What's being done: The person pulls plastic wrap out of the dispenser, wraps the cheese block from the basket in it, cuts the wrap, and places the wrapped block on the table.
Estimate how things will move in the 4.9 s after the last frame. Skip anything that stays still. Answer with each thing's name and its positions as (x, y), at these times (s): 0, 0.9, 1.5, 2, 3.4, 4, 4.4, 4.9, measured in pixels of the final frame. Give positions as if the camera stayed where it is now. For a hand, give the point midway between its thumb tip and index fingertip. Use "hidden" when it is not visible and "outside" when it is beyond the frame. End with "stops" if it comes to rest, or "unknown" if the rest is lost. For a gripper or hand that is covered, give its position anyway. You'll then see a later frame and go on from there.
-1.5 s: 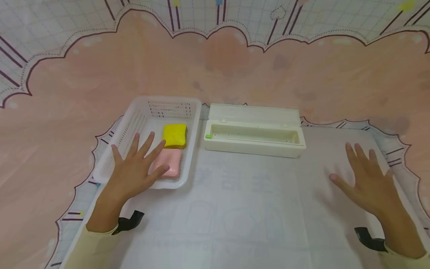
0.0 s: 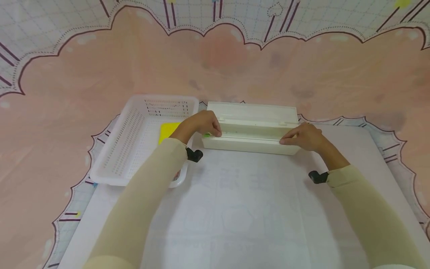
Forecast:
clear plastic wrap sheet: (251, 137) (244, 132) (244, 131) (250, 130) (255, 124) (254, 128) (254, 148) (253, 173)
left hand: (215, 136) (215, 128) (216, 122) (215, 121) (211, 113) (196, 118) (191, 158) (199, 206)
right hand: (276, 141) (262, 134) (263, 135) (278, 135) (296, 120) (309, 122) (307, 152) (292, 197)

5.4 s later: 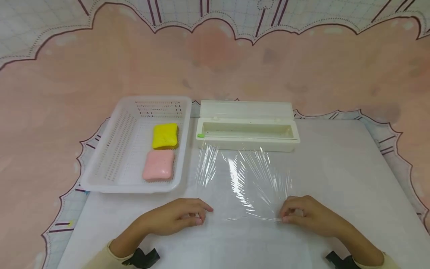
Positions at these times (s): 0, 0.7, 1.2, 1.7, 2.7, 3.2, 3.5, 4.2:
left hand: (197, 223) (201, 234) (198, 217) (190, 209) (199, 203) (194, 208) (153, 156) (147, 154)
right hand: (278, 220) (276, 223) (278, 221) (277, 216) (276, 201) stops

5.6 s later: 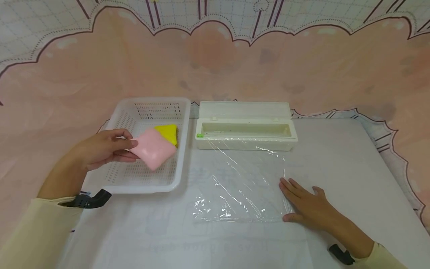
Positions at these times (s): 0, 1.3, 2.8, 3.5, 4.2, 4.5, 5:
pink cheese block: (154, 149) (243, 178) (243, 178) (240, 174) stops
clear plastic wrap sheet: (241, 182) (241, 182) (241, 182) (244, 180) (245, 176) (245, 170) (245, 170)
left hand: (132, 144) (224, 188) (228, 190) (208, 215) (204, 202) (205, 191) (205, 177)

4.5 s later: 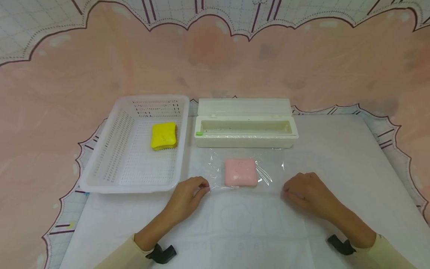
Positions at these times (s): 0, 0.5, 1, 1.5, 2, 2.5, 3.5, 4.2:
pink cheese block: (241, 172) (241, 172) (241, 172) (240, 172) (240, 173) (240, 172) (240, 148) (240, 151)
clear plastic wrap sheet: (245, 169) (245, 168) (245, 168) (244, 167) (244, 167) (244, 166) (241, 146) (241, 148)
left hand: (205, 190) (205, 176) (210, 170) (228, 183) (229, 179) (228, 177) (226, 144) (228, 145)
right hand: (280, 193) (276, 178) (273, 169) (246, 183) (245, 182) (246, 179) (243, 147) (243, 145)

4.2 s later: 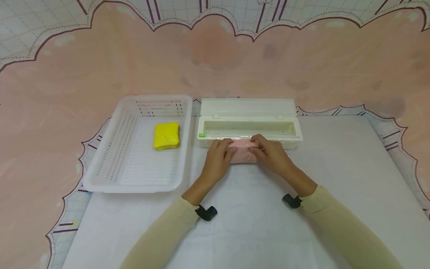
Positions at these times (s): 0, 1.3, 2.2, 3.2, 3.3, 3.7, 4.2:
clear plastic wrap sheet: (244, 149) (242, 148) hidden (237, 156) stops
green cutter slider: (202, 134) (202, 134) (202, 134) (201, 133) (201, 133) (205, 134) (211, 134)
left hand: (231, 145) (229, 146) (227, 147) (203, 138) stops
right hand: (246, 146) (247, 145) (221, 131) (198, 134) (198, 134) (200, 135) (206, 136)

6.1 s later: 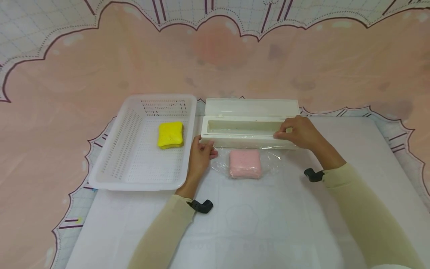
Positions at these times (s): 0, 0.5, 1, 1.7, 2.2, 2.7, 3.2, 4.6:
clear plastic wrap sheet: (246, 161) (246, 161) (246, 161) (247, 160) (250, 161) (250, 162) (249, 162) (257, 173)
green cutter slider: (277, 135) (297, 136) (302, 136) stops
left hand: (205, 138) (205, 138) (204, 138) (209, 145) (209, 147) (207, 150) (206, 150) (238, 173)
right hand: (273, 137) (293, 138) (299, 138) (290, 150) (284, 147) (287, 148) (285, 149) (255, 174)

